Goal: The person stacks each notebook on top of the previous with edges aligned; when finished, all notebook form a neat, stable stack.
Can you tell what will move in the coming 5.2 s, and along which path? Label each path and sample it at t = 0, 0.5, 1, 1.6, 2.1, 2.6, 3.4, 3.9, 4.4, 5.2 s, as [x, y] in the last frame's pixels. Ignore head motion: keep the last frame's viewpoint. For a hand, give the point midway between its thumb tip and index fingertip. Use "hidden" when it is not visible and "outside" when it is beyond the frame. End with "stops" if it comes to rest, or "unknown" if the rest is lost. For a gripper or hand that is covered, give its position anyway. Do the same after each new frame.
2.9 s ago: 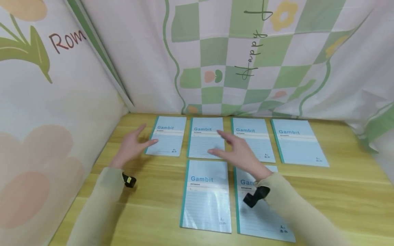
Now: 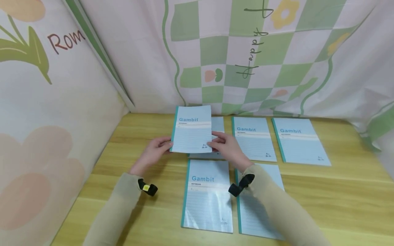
light blue Gambit notebook: [192, 128] [203, 127] [206, 133] [207, 135] stops
left hand: [182, 140] [191, 141] [197, 145] [198, 146] [198, 146] [198, 146] [192, 155] [192, 169] [193, 183] [196, 183]
right hand: [218, 137] [228, 136] [232, 141] [231, 143] [230, 147] [232, 144] [235, 154] [238, 170] [240, 185] [237, 190]

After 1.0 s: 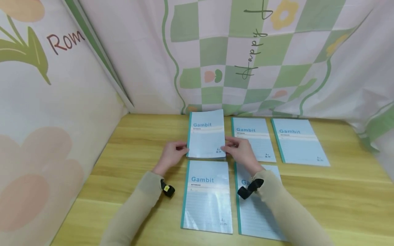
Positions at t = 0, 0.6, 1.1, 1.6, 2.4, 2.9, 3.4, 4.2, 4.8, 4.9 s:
left hand: [196, 145] [197, 147] [198, 146] [198, 146] [192, 155] [192, 170] [193, 183] [195, 184] [199, 184] [200, 186]
right hand: [231, 142] [231, 144] [229, 148] [232, 145] [235, 154] [238, 171] [240, 186] [237, 191] stops

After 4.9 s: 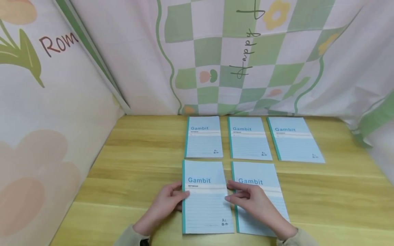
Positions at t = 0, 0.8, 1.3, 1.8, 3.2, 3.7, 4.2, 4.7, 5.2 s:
light blue Gambit notebook: [206, 195] [205, 188] [205, 174] [206, 162] [203, 136] stops
left hand: [197, 185] [196, 180] [195, 167] [195, 164] [193, 142] stops
right hand: [234, 188] [235, 187] [236, 188] [237, 177] [231, 147] stops

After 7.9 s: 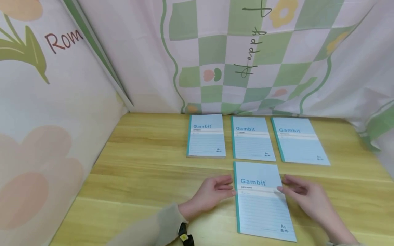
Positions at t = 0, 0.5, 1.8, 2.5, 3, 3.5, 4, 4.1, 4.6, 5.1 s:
light blue Gambit notebook: [262, 199] [262, 200] [265, 204] [263, 202] [251, 193] [239, 187] [231, 181] [230, 178] [216, 156] [210, 145]
left hand: [242, 183] [246, 186] [255, 192] [252, 191] [244, 182] [232, 176] [223, 172] [220, 169] [208, 153] [201, 145]
right hand: [289, 181] [288, 181] [288, 186] [286, 185] [279, 183] [271, 187] [263, 181] [262, 178] [248, 155] [240, 143]

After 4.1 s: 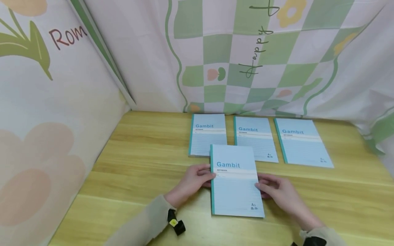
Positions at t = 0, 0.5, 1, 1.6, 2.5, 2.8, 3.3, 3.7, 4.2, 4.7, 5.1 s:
light blue Gambit notebook: [236, 180] [222, 157] [215, 145] [211, 134] stops
left hand: [223, 170] [210, 153] [203, 144] [200, 131] [200, 132] [200, 132] [200, 133] [200, 133] [200, 133] [199, 132] [199, 127]
right hand: [264, 179] [250, 156] [242, 144] [236, 138] [233, 137] [232, 138] [232, 139] [232, 139] [232, 139] [232, 139] [241, 134]

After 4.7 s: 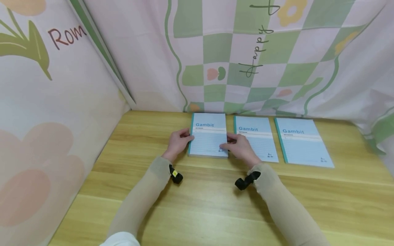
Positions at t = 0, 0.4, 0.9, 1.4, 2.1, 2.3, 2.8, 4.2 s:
light blue Gambit notebook: [255, 138] [255, 138] [255, 138] [255, 138] [255, 138] [255, 138] [255, 145] [253, 161]
left hand: [199, 132] [199, 127] [219, 135] [241, 155] [249, 157] [248, 157] [247, 163] [250, 176]
right hand: [232, 138] [241, 134] [264, 136] [280, 145] [282, 151] [282, 151] [283, 158] [288, 173]

